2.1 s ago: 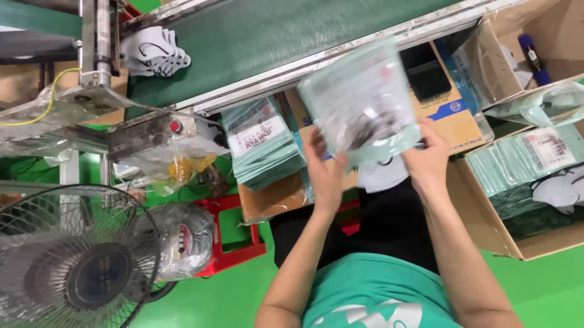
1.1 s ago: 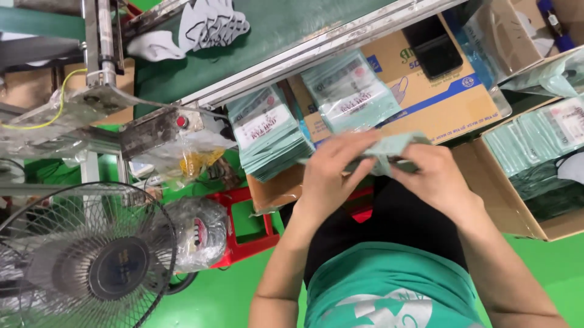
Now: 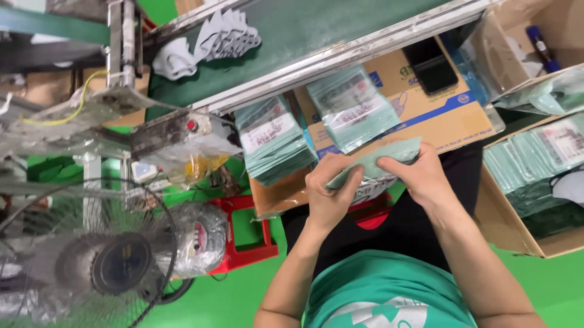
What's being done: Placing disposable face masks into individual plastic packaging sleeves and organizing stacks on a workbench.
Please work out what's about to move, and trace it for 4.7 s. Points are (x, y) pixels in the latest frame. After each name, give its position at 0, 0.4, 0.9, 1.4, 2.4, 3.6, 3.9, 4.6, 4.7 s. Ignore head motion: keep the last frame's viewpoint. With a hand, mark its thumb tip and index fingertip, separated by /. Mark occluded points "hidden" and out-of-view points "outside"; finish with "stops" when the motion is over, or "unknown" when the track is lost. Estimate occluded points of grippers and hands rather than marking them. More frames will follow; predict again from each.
mint plastic mask sleeve: (376, 169) outside hidden hidden hidden hidden hidden hidden hidden
bunch of grey face masks: (226, 36) (226, 36) (249, 27) (373, 97) (364, 113) (348, 90) (357, 89) (370, 108) (365, 110)
mint plastic mask sleeve: (352, 107) (352, 107) (352, 107) (352, 107) (329, 101) (347, 104) (360, 116) (378, 129) (372, 131)
left hand: (361, 171)/(359, 165) (302, 73)/(292, 51) (267, 40)/(269, 33) (376, 151)/(355, 99) (346, 133)/(349, 124) (364, 139)/(362, 134) (367, 126)/(366, 109) (347, 122)/(344, 118) (349, 120)/(346, 116)
right hand: (382, 163)/(380, 152) (441, 95)/(436, 87) (384, 84)/(384, 73) (387, 137)/(397, 97) (376, 123)/(377, 115) (376, 134)/(371, 129) (381, 131)/(385, 118) (410, 107)/(409, 108) (398, 116)/(396, 110)

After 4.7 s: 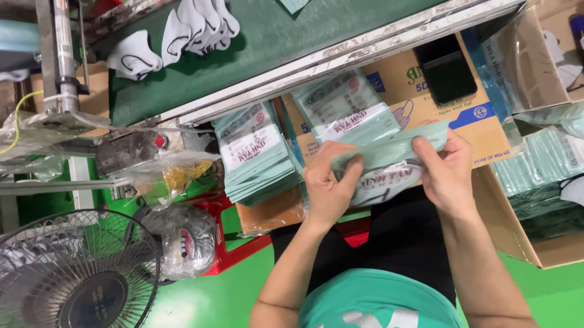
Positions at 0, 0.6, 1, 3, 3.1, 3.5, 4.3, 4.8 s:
mint plastic mask sleeve: (389, 166) (360, 167) (390, 173) hidden hidden hidden hidden hidden
filled mint mask packet: (294, 5) (294, 5) (294, 5) (294, 5) (294, 5) outside hidden hidden
left hand: (359, 159)/(356, 153) (355, 172)/(354, 160) (359, 177)/(361, 165) (303, 50)/(282, 17) (302, 44)/(284, 13) (296, 50)/(283, 28) (304, 186)/(296, 162) (217, 157)/(221, 148)
right hand: (423, 141)/(420, 132) (397, 170)/(396, 156) (392, 176)/(399, 170) unknown

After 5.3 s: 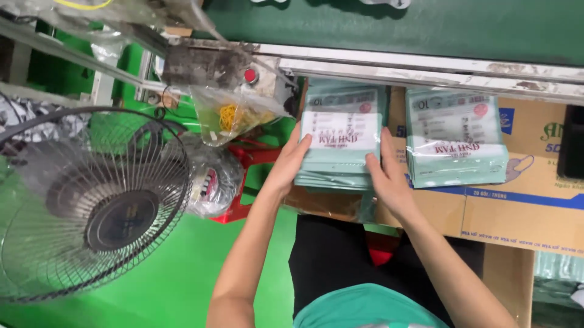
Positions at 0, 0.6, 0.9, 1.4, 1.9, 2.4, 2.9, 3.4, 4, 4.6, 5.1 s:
bunch of grey face masks: outside outside outside (484, 181) (514, 220) (513, 221) (518, 217) (501, 198) (507, 202) (471, 185) (487, 214)
mint plastic mask sleeve: (454, 137) (454, 137) (454, 137) (454, 137) (454, 137) (454, 137) (454, 137) (457, 134) (498, 154) (429, 126) (471, 208)
left hand: (311, 136)/(311, 118) (298, 151)/(278, 123) (336, 164)/(318, 127) (435, 180)/(440, 153) (487, 241)/(490, 170) (474, 224)/(496, 180) (490, 224)/(497, 185) (467, 186)/(485, 174) (505, 220)/(519, 215) (462, 191)/(443, 181) (516, 283)/(523, 271)
right hand: (371, 155)/(383, 130) (380, 75)/(371, 26) outside (499, 215)/outside (478, 226)/(560, 183) (472, 235)/outside (509, 226)/(529, 206) (520, 197)/(526, 190) (511, 200)/(528, 196) (479, 213)/(474, 196) (516, 239)/(527, 224)

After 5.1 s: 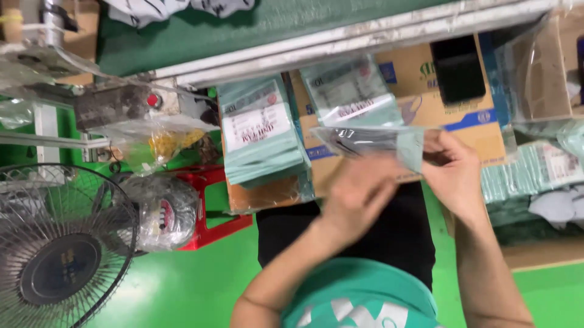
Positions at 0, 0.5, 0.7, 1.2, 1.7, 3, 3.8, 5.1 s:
bunch of grey face masks: (370, 141) (393, 178) (396, 187) (394, 184) hidden hidden hidden hidden
mint plastic mask sleeve: (374, 144) (397, 161) (403, 169) (399, 167) hidden hidden hidden hidden
bunch of grey face masks: (222, 6) (222, 6) (222, 6) (222, 6) (222, 6) (395, 157) (388, 141) (362, 115)
mint plastic mask sleeve: (350, 91) (350, 91) (350, 91) (350, 91) (350, 91) (350, 91) (341, 102) (364, 117)
left hand: (400, 189)/(401, 176) (354, 148)/(353, 142) (361, 157)/(361, 155) (375, 162)/(373, 160) (328, 151)/(317, 129) (390, 177)/(365, 117) (362, 136)/(366, 125) (396, 192)/(397, 191)
right hand: (406, 154)/(411, 138) (446, 135)/(448, 135) (447, 140)/(449, 145) (408, 156)/(413, 158) (364, 55)/(368, 27) (379, 173)/(414, 110) (400, 129)/(398, 118) (389, 147)/(390, 137)

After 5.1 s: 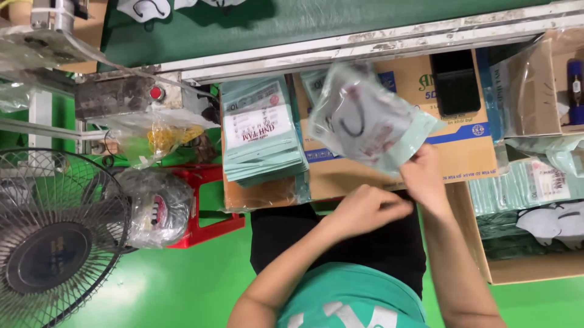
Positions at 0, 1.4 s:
bunch of grey face masks: (367, 118) (387, 184)
mint plastic mask sleeve: (370, 120) (388, 174)
left hand: (398, 193)/(398, 193) (380, 164)/(377, 160)
right hand: (392, 150)/(394, 141) (405, 162)/(405, 158)

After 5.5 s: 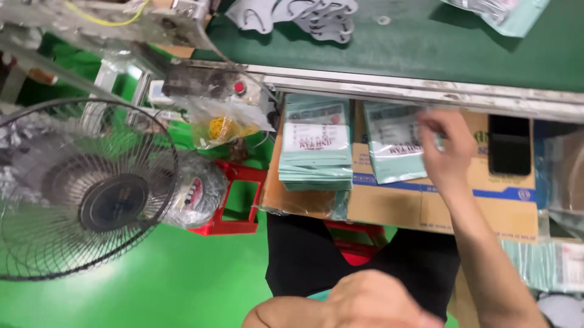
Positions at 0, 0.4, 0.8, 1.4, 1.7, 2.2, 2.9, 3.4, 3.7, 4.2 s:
bunch of grey face masks: (319, 17) (313, 1) (375, 108) (459, 184) (458, 196) (448, 177) (438, 174) (422, 166) (415, 179) (437, 210)
mint plastic mask sleeve: (398, 141) (398, 141) (398, 141) (398, 141) (398, 141) (406, 131) (441, 130) (401, 145) (411, 176) (446, 199)
left hand: (404, 315)/(408, 302) (380, 199)/(378, 172) (357, 118)/(355, 80) (440, 209)/(434, 156) (442, 210)/(438, 163) (410, 167)/(418, 161) (418, 182)/(406, 166) (401, 182)/(399, 178) (436, 249)/(437, 250) (415, 181)/(416, 173)
right hand: (425, 125)/(425, 118) (327, 33)/(296, 10) (390, 112)/(377, 86) (442, 212)/(490, 162) (445, 222)/(483, 173) (470, 174)/(466, 170) (450, 175)/(460, 168) (426, 198)/(421, 192) (446, 200)/(448, 189) (490, 197)/(500, 186)

